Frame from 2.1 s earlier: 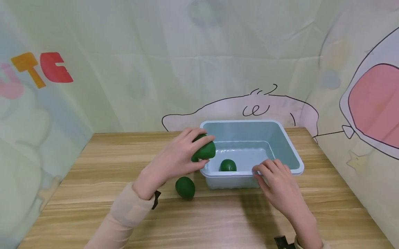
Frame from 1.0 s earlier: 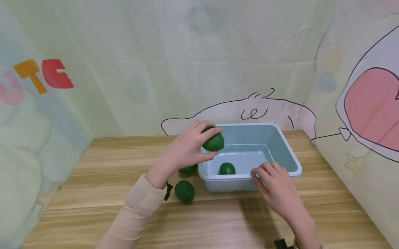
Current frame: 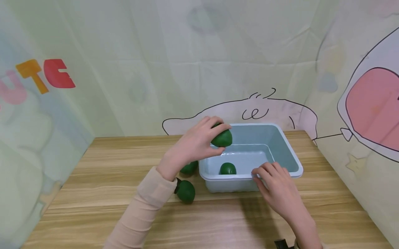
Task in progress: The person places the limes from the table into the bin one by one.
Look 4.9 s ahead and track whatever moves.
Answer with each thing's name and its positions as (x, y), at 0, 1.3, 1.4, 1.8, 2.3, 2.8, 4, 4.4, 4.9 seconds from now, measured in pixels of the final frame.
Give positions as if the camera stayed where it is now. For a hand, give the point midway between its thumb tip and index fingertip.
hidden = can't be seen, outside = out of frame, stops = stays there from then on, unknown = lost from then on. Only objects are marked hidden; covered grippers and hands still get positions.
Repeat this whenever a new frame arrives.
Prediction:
green lime: (221, 136) (233, 135) (233, 136) (236, 138) (241, 142) (243, 144) (251, 154) stops
left hand: (219, 138) (231, 138) (231, 138) (233, 141) (236, 145) stops

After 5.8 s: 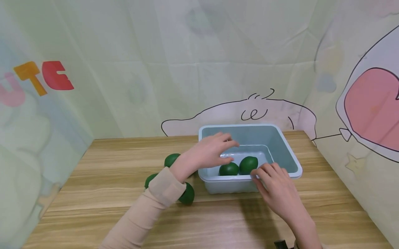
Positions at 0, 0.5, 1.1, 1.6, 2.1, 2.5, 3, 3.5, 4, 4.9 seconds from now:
left hand: (228, 153) (226, 156) (218, 161) (212, 167) (205, 172) (202, 174) (195, 178) (189, 183) stops

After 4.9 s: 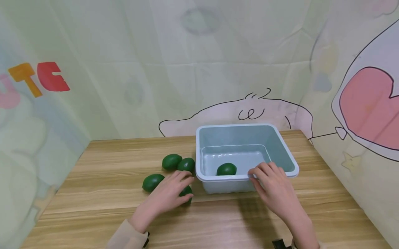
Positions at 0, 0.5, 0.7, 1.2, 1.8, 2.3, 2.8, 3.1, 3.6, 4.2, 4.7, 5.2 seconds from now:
left hand: (187, 186) (186, 189) (186, 191) (184, 194) (183, 195) (183, 195) (183, 195) (183, 194) (183, 193) stops

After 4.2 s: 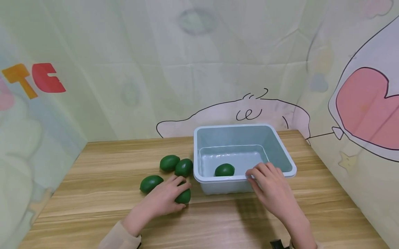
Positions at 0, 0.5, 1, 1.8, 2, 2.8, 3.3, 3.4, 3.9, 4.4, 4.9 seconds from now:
green lime: (183, 195) (184, 194) (185, 193) (185, 192) (184, 191) (184, 189) (185, 185) (186, 183) (188, 178) (192, 172) (195, 165)
left hand: (182, 194) (183, 195) (184, 194) (185, 191) (184, 190) (184, 188) (185, 184) (186, 183) (188, 177) (193, 172) (196, 165)

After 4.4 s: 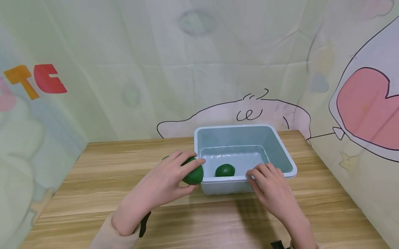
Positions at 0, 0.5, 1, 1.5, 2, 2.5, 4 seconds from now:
green lime: (192, 172) (195, 165) (201, 157) (208, 150) (214, 143) (219, 139) (233, 134)
left hand: (193, 172) (196, 166) (201, 158) (208, 153) (214, 146) (219, 141) (232, 136)

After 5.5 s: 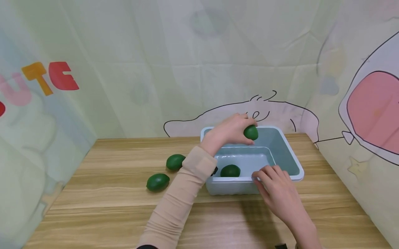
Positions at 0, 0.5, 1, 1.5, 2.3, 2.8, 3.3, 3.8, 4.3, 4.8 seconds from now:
green lime: (251, 132) (251, 132) (251, 132) (250, 134) (252, 163) stops

